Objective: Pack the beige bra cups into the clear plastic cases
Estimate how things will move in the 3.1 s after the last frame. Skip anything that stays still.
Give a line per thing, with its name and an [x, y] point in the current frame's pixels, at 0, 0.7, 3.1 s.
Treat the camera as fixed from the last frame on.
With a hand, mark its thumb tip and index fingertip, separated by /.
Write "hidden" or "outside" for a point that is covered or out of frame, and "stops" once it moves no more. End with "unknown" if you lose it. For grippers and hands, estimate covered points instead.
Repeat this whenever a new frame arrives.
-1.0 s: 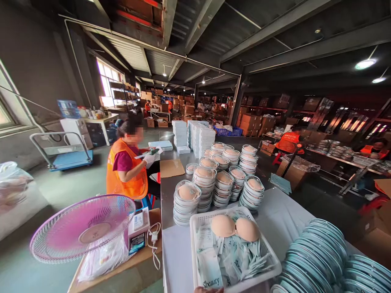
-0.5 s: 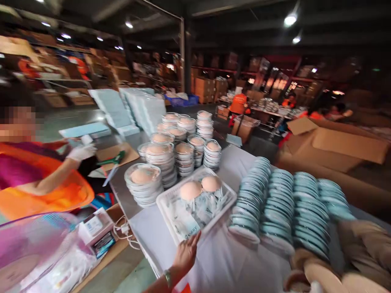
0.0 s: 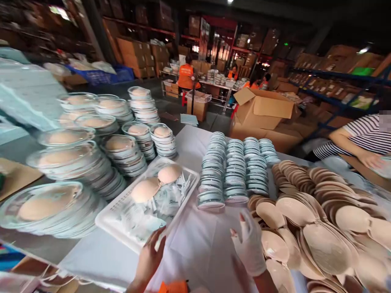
row of clear plastic cases: [211, 181] [212, 177] [214, 259]
left hand: [165, 235]/[167, 228] [218, 213]/[221, 187] [210, 210]/[204, 198]
right hand: [235, 225]/[241, 212] [223, 181]/[222, 178] outside

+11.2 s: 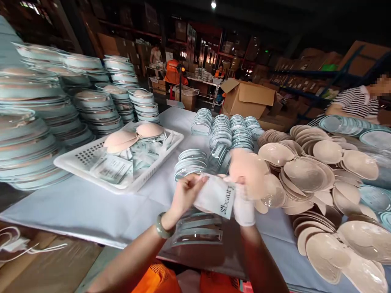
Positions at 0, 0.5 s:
left hand: [209, 179]/[204, 183] [197, 194]/[197, 177]

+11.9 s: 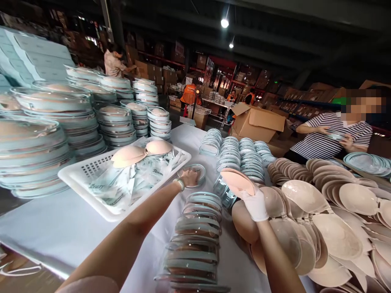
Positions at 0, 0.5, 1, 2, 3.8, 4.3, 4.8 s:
beige bra cup pair: [237, 182] [210, 169] [205, 171] hidden hidden hidden hidden
clear oval plastic case: hidden hidden hidden outside outside outside [102, 250]
right hand: [245, 226]/[245, 230] [215, 169]/[218, 167] [212, 175]/[215, 171] [231, 190]/[229, 191] unknown

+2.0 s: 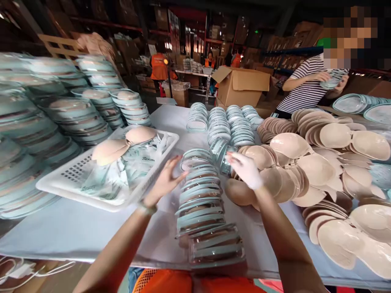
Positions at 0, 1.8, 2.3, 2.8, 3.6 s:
clear oval plastic case: [217, 252] outside outside [123, 232] [123, 232]
clear oval plastic case: hidden [202, 225] [202, 225] [202, 225] [184, 233]
left hand: [190, 169]/[186, 157] outside outside [100, 251]/[99, 234] [168, 240]/[172, 218]
right hand: [226, 156]/[224, 158] outside outside [218, 233]/[219, 224] [207, 239]/[212, 219]

